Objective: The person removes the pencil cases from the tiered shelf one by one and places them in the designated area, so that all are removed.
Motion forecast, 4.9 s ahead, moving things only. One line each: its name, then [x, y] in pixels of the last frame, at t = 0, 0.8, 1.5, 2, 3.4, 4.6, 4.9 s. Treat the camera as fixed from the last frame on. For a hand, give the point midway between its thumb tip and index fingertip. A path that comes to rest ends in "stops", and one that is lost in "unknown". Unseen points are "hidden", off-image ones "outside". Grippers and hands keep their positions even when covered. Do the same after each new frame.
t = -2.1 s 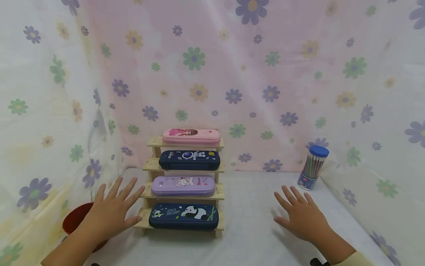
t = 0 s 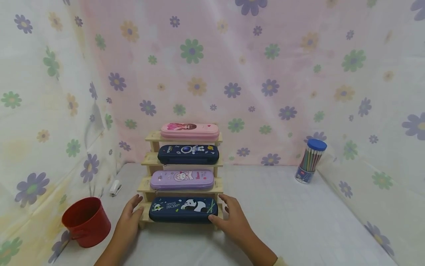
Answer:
navy panda pencil case: [183, 208] [184, 208] [185, 209] [187, 211] [209, 212] [240, 205] [246, 204]
left hand: [142, 199] [144, 187] [145, 188] unknown
right hand: [216, 205] [209, 205] [209, 208] [212, 209] [234, 208] [264, 202] [271, 200]

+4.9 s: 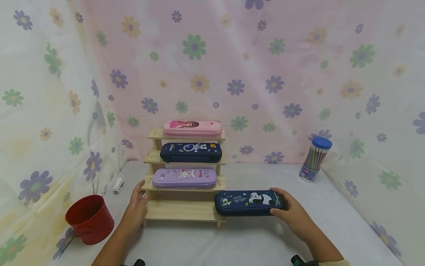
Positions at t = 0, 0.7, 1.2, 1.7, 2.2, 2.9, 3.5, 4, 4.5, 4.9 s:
navy panda pencil case: [249, 202] [262, 196] [265, 190] [263, 188] [263, 185] stops
right hand: [274, 199] [285, 195] [287, 188] [285, 185] [284, 183] [287, 182] [288, 182] [286, 176] [256, 174] [237, 175]

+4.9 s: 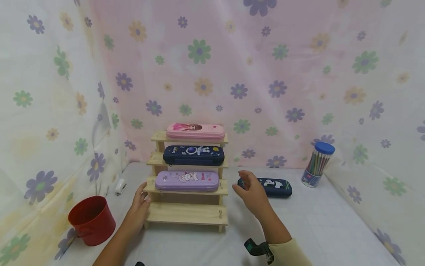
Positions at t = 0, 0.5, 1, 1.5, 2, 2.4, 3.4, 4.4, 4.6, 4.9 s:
purple cartoon pencil case: [187, 180] [187, 180] [187, 180] [187, 181] [186, 182] [187, 182] [196, 185] [212, 186] [215, 187] [224, 187]
right hand: [239, 178] [225, 178] [216, 178] [211, 178] [208, 183] [207, 185] [217, 187] [236, 187] [239, 188] [246, 190]

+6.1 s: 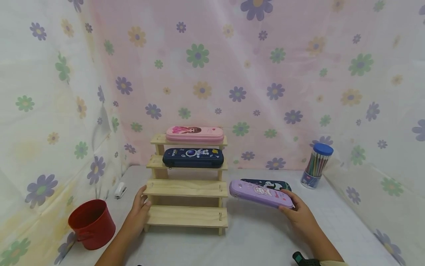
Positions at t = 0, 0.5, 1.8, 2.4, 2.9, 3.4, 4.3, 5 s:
purple cartoon pencil case: [262, 194] [266, 202] stops
right hand: [283, 197] [287, 202] [291, 201] [290, 201] [293, 199] [271, 194] [229, 172] [213, 154]

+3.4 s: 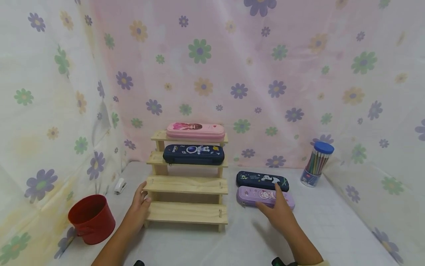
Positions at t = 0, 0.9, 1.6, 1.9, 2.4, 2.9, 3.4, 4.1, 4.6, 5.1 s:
navy astronaut pencil case: [194, 154] [194, 154] [193, 153] [194, 154] [194, 154] [195, 156] [198, 159] [205, 165] [210, 170] [216, 180]
right hand: [271, 192] [229, 169] [213, 151] [212, 152] [213, 155] [215, 156] [219, 160] [227, 166] [231, 171] [238, 181]

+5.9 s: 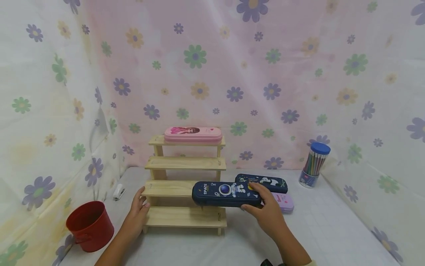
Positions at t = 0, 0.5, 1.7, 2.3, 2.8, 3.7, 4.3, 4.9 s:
navy astronaut pencil case: [227, 194] [237, 197] [269, 215] [270, 218] [272, 215] stops
right hand: [248, 193] [259, 196] [289, 216] [290, 218] [294, 215] [298, 218] [301, 214] [299, 199]

